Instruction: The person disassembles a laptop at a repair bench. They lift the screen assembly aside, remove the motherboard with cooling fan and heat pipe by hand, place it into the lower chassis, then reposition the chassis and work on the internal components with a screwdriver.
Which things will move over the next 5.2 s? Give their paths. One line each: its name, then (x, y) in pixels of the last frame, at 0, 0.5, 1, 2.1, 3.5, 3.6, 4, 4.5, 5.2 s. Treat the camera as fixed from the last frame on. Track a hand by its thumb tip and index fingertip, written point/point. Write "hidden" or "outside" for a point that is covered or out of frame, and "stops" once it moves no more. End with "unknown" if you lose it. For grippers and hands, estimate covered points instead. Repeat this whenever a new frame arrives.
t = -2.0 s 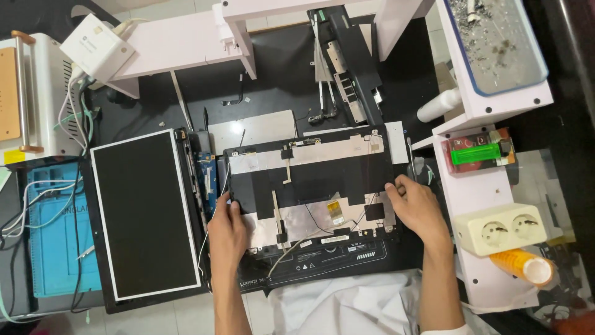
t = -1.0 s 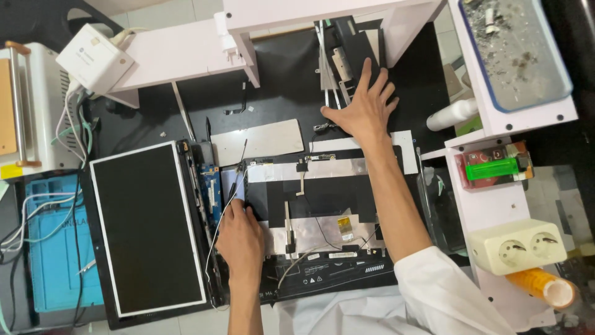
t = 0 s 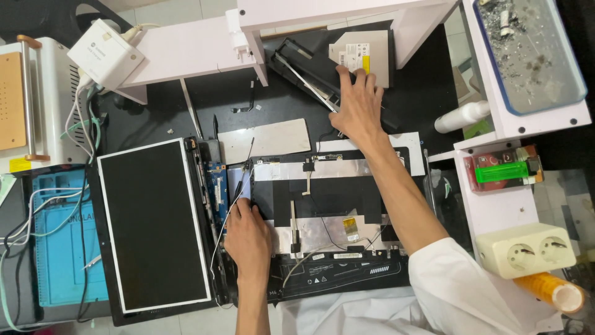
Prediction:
black laptop lid cover with silver foil: (326, 205) (327, 204) (327, 205) (326, 205) (330, 205) (329, 206) (332, 203) (329, 187) (330, 186)
left hand: (255, 207)/(247, 205) (255, 207)/(248, 204) (256, 207)/(248, 204) (255, 208)/(247, 206) (253, 210)/(248, 210) (253, 210)/(248, 211) (253, 207)/(249, 208) (253, 194)/(247, 197) (230, 188)/(229, 188)
right hand: (337, 117)/(341, 68) (354, 106)/(342, 65) (367, 103)/(334, 64) (367, 103)/(335, 64) (405, 175)/(413, 147) (403, 176)/(414, 147) (404, 178)/(416, 147) (396, 165)/(407, 134) (395, 167)/(406, 136)

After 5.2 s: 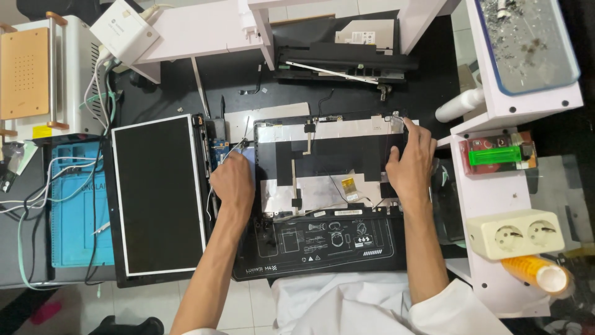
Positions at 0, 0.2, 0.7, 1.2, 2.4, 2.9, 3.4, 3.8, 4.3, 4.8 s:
left hand: (235, 165)/(234, 164) (235, 163)/(238, 166) (260, 165)/(255, 160) (257, 160)/(253, 155) (329, 191)/(325, 193) (371, 233)/(363, 234) (378, 161)/(378, 140) (370, 117)/(375, 102) (365, 118)/(372, 102) (371, 122)/(380, 103)
right hand: (395, 151)/(407, 119) (396, 150)/(409, 120) (401, 149)/(410, 126) (406, 149)/(412, 128) (405, 149)/(407, 132) (403, 144)/(410, 126) (398, 112)/(404, 103) (396, 107)/(404, 101) (396, 102)/(402, 108) (394, 101)/(402, 107)

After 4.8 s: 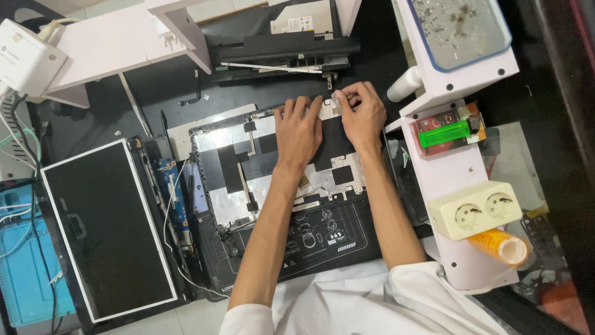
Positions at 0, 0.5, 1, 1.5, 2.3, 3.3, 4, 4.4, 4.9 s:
right hand: (336, 92)/(345, 96) (334, 91)/(344, 95) (333, 88)/(342, 93) (332, 94)/(336, 94) (333, 90)/(338, 92) (334, 107)/(337, 107) (338, 100)/(343, 102) (342, 97)/(343, 98) (340, 92)/(345, 93)

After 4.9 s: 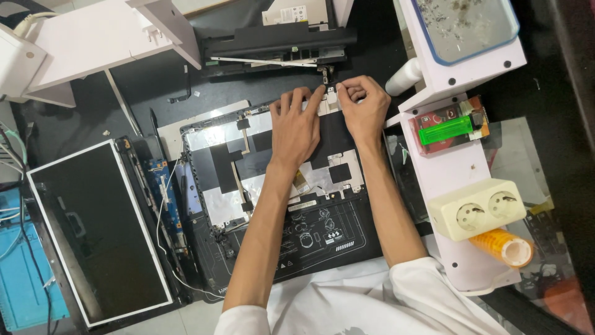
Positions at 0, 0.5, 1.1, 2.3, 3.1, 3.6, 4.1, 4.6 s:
left hand: (315, 113)/(321, 86) (325, 111)/(329, 85) (302, 121)/(304, 101) (322, 119)/(321, 89) (323, 118)/(331, 87) (322, 117)/(331, 84) (321, 117)/(335, 88) (323, 117)/(335, 94)
right hand: (340, 85)/(344, 85) (337, 84)/(344, 86) (334, 88)/(338, 86) (343, 90)/(344, 88) (345, 96)/(345, 92) (343, 102)/(347, 104) stops

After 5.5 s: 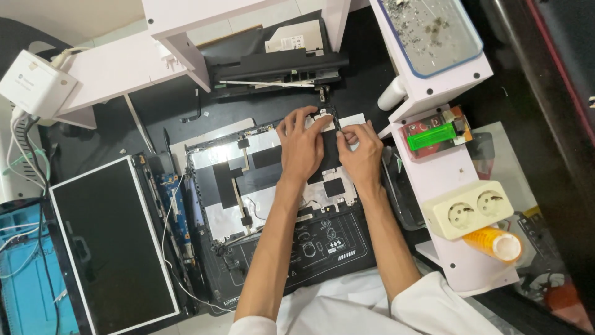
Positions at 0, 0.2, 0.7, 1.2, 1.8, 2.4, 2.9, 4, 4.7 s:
left hand: (316, 136)/(329, 118) (317, 136)/(330, 117) (316, 136)/(328, 109) (318, 135)/(320, 107) (318, 135)/(327, 104) (318, 136)/(331, 110) (317, 136)/(329, 117) (315, 138)/(330, 121) (315, 142)/(334, 124)
right hand: (340, 134)/(344, 133) (340, 134)/(345, 134) (343, 150)/(348, 145) (345, 151)/(350, 147) (344, 148)/(343, 137) (343, 149)/(342, 142) (343, 149)/(344, 143) (351, 143)/(355, 144) (344, 148)/(346, 150)

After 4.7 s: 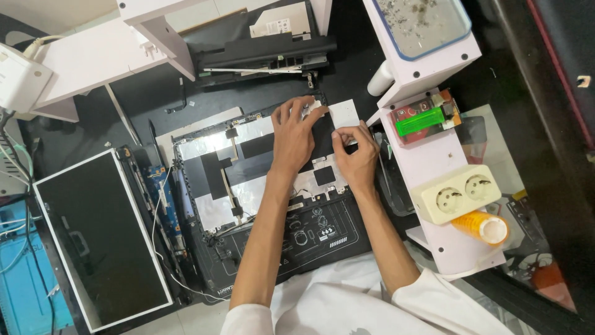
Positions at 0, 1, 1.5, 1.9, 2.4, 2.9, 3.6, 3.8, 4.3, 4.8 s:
left hand: (306, 128)/(325, 109) (309, 128)/(323, 114) (312, 132)/(327, 118) (315, 134)/(326, 122) (315, 137)/(328, 123) (314, 140)/(327, 125) (315, 153)/(336, 135) (316, 149)/(332, 135) (313, 152)/(332, 137) (315, 151)/(332, 142)
right hand: (336, 134)/(339, 135) (338, 132)/(341, 133) (333, 135)/(337, 136) (333, 134)/(337, 135) (339, 147)/(341, 141) (341, 147)/(343, 145) (339, 149)/(343, 146) (337, 152)/(339, 147) (333, 155)/(335, 152) (345, 155)/(349, 149)

